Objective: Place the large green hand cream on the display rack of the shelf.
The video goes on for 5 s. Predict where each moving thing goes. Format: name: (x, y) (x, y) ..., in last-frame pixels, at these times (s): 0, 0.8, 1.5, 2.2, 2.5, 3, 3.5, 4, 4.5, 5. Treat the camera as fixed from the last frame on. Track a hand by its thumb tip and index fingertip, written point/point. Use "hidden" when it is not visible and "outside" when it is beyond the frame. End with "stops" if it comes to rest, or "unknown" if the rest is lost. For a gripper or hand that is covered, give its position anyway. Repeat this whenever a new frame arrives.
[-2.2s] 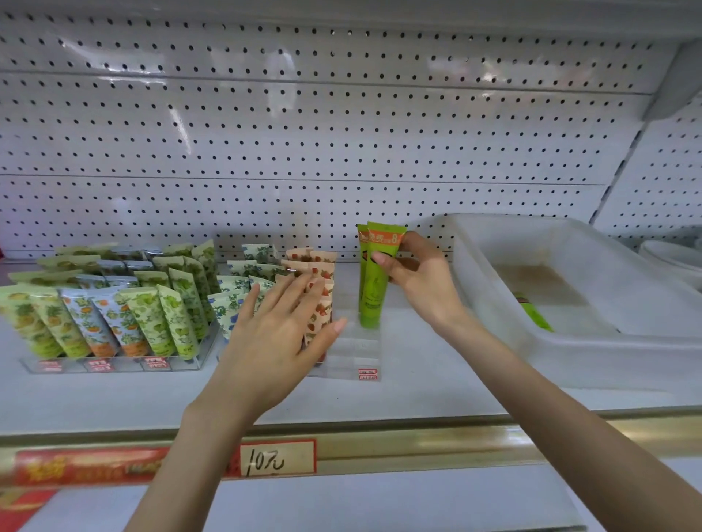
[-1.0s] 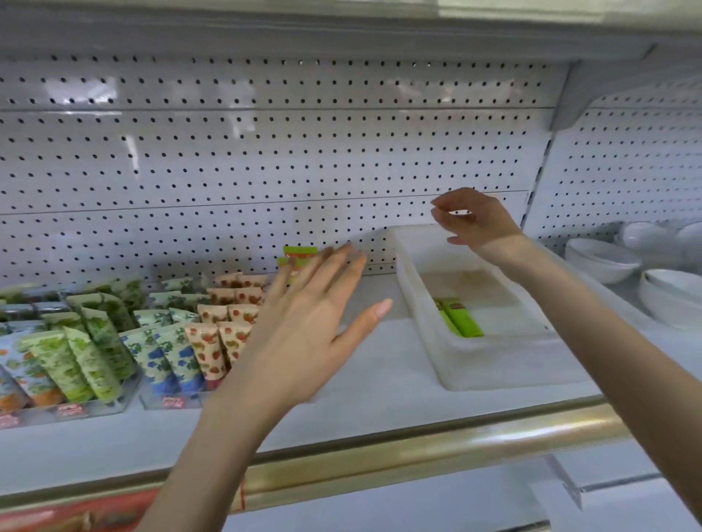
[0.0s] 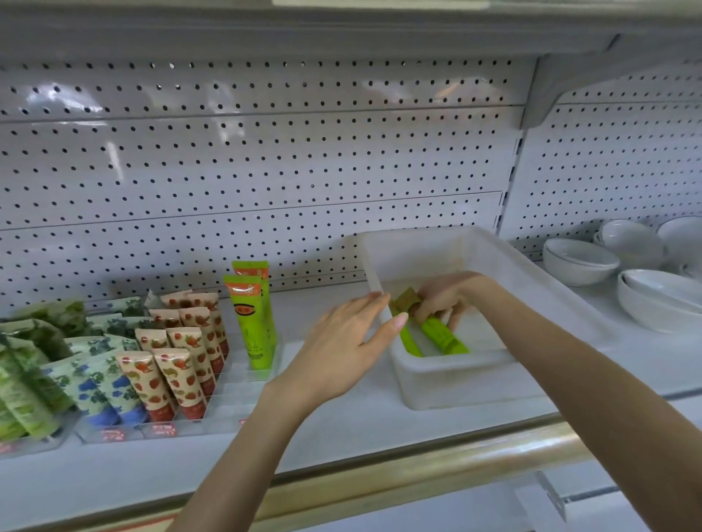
large green hand cream tube: (437, 329) (403, 242) (363, 221) (304, 256) (262, 264) (83, 266) outside outside outside (13, 375)
large green hand cream tube: (408, 338) (408, 338) (408, 338) (402, 326) (392, 274) (312, 193) (201, 325) (198, 340) (204, 350) (205, 325)
left hand: (402, 317)/(393, 285) (406, 275)/(401, 251) (387, 254)/(365, 220) (328, 285)/(312, 249) (294, 295)/(278, 257) (136, 309)/(126, 260) (27, 346)/(4, 291) outside outside (34, 422)/(36, 354)
right hand: (412, 327)/(412, 322) (402, 235)/(395, 216) (401, 217)/(392, 230) (389, 326)/(385, 318) (390, 255)/(380, 242) (340, 158)/(345, 143) (233, 300)/(232, 282) (229, 314)/(225, 294) (228, 329)/(231, 309) (147, 311)/(172, 295)

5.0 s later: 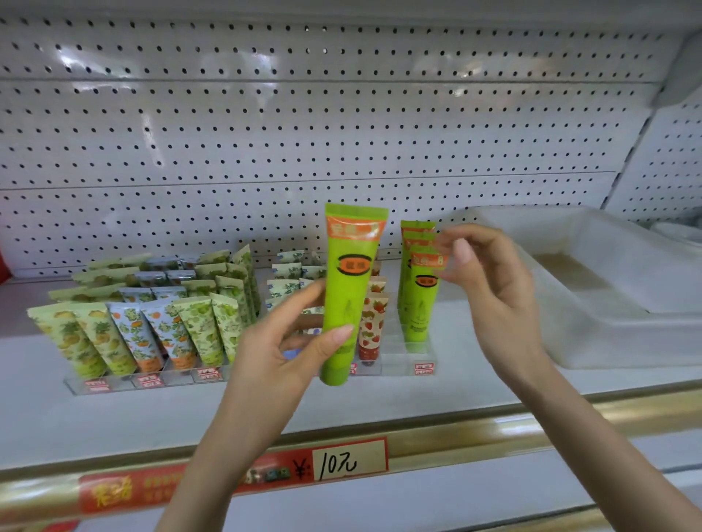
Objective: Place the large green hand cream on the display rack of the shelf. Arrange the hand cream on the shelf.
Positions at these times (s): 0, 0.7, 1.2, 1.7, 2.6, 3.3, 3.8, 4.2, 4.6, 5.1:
large green hand cream tube: (348, 291) (423, 293) (433, 300) (428, 311) stops
left hand: (351, 334)/(350, 276) (365, 333)/(353, 289) (350, 345)/(327, 296) (349, 348)/(327, 302) (352, 332)/(325, 280) (287, 241)/(270, 199) (253, 217)/(265, 207) (282, 238)/(287, 235) (286, 248)/(288, 247) (282, 252)/(289, 252)
right hand: (452, 243)/(441, 235) (426, 275)/(432, 254) (433, 281)/(442, 263) (426, 297)/(432, 281) (462, 284)/(463, 265) (469, 166)/(466, 155) (327, 202)/(324, 206) (311, 236)/(324, 238) (293, 254)/(313, 255) (304, 251)/(309, 250)

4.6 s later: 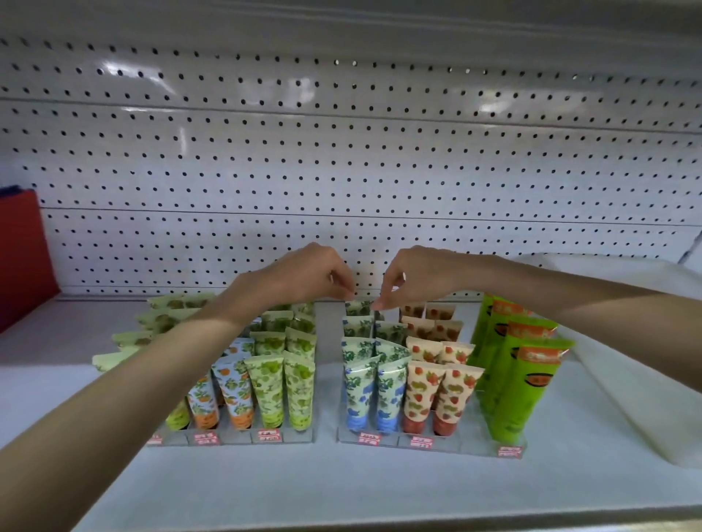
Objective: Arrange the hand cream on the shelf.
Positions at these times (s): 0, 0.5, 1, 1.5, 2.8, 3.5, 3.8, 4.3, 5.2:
left hand: (355, 296)/(355, 293) (350, 299)/(356, 300) (353, 301)/(354, 302) (354, 301)/(351, 301) (365, 319)/(365, 316) (401, 308)/(401, 299) (428, 319)/(426, 311) (431, 317)/(426, 315) (425, 294)/(419, 290)
right hand: (366, 306)/(383, 305) (374, 300)/(377, 297) (369, 302)/(369, 297) (370, 305)/(368, 299) (378, 323)/(384, 323) (419, 303)/(426, 304) (443, 317)/(443, 315) (460, 310)/(456, 320) (437, 295)/(439, 292)

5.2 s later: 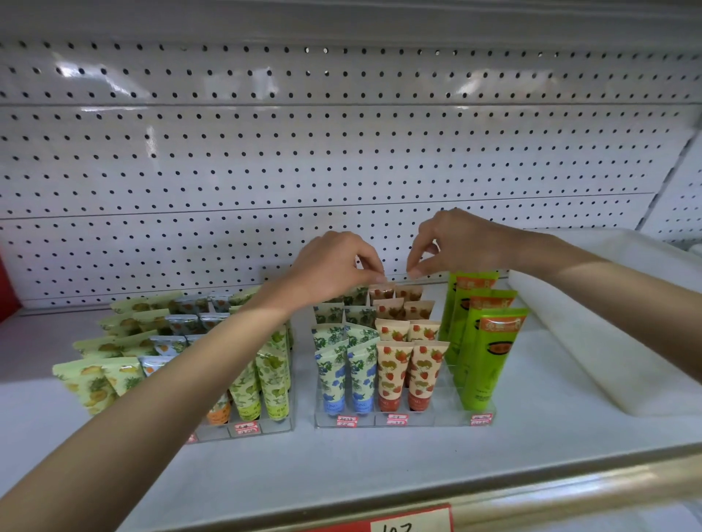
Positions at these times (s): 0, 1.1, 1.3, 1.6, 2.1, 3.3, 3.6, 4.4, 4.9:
left hand: (391, 276)/(386, 273) (388, 287)/(385, 282) (388, 288)/(385, 282) (378, 281)/(375, 276) (396, 331)/(393, 321) (327, 347)/(320, 346) (327, 351)/(322, 348) (331, 329)/(326, 325) (332, 328)/(327, 325)
right hand: (403, 275)/(405, 273) (409, 286)/(411, 280) (407, 288)/(410, 282) (401, 276)/(403, 274) (429, 322)/(426, 316) (344, 350)/(353, 337) (341, 346)/(352, 337) (349, 328)/(356, 320) (348, 330)/(356, 328)

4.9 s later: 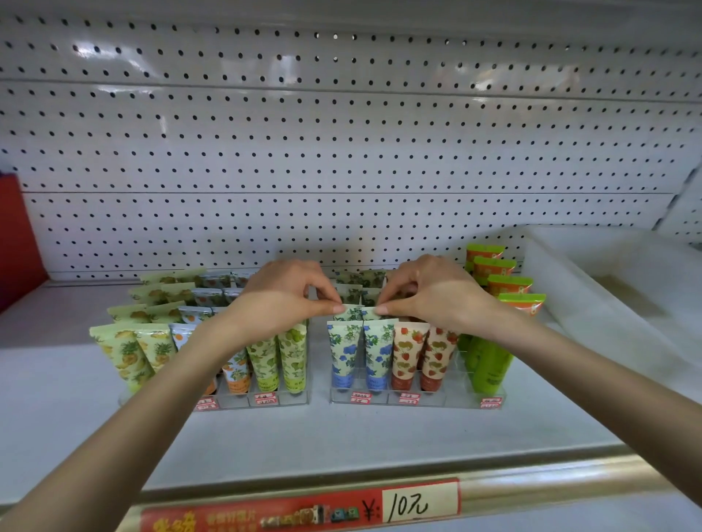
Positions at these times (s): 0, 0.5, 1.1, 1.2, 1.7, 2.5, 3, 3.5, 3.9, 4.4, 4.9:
left hand: (351, 307)/(346, 305) (353, 301)/(351, 297) (355, 269)/(355, 264) (347, 263)/(348, 259) (285, 257)/(287, 258) (176, 266)/(177, 264) (259, 262)/(262, 257) (267, 272)/(268, 272) (269, 272)/(271, 272) (268, 274)/(270, 271) (260, 260)/(264, 258)
right hand: (367, 310)/(375, 307) (383, 276)/(386, 275) (406, 246)/(407, 252) (404, 238)/(406, 242) (349, 224)/(349, 227) (276, 251)/(276, 250) (299, 261)/(293, 254) (296, 271)/(292, 267) (294, 273)/(296, 268) (293, 273)/(303, 272) (291, 264)/(301, 262)

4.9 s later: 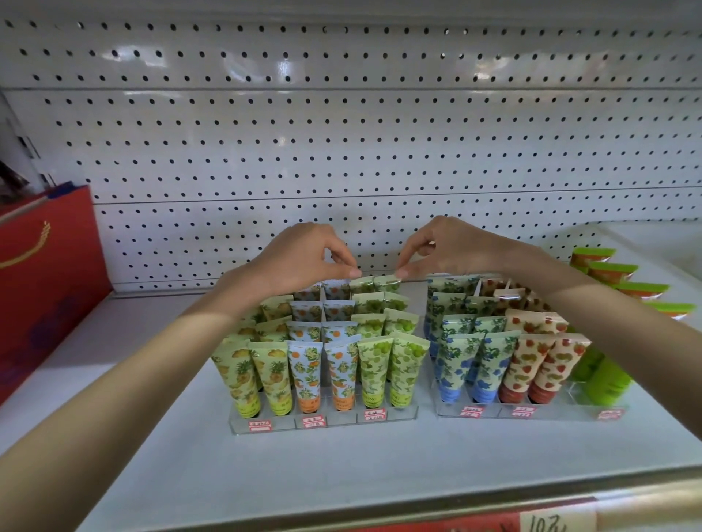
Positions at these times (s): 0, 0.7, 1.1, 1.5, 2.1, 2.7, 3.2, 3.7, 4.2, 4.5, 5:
left hand: (362, 270)/(360, 268) (367, 293)/(363, 293) (367, 293)/(364, 293) (368, 292)/(364, 292) (358, 294)/(356, 292) (357, 289)/(357, 288) (371, 314)/(369, 311) (371, 315)/(369, 315) (371, 313)/(369, 316) (372, 314)/(368, 313) (386, 334)/(382, 330)
right hand: (393, 273)/(398, 271) (396, 296)/(400, 297) (401, 291)/(402, 293) (400, 292)/(403, 293) (399, 291)/(405, 294) (400, 280)/(409, 282) (400, 321)/(408, 318) (406, 311)/(407, 312) (407, 312)/(409, 313) (403, 313)/(405, 314) (403, 327)/(407, 321)

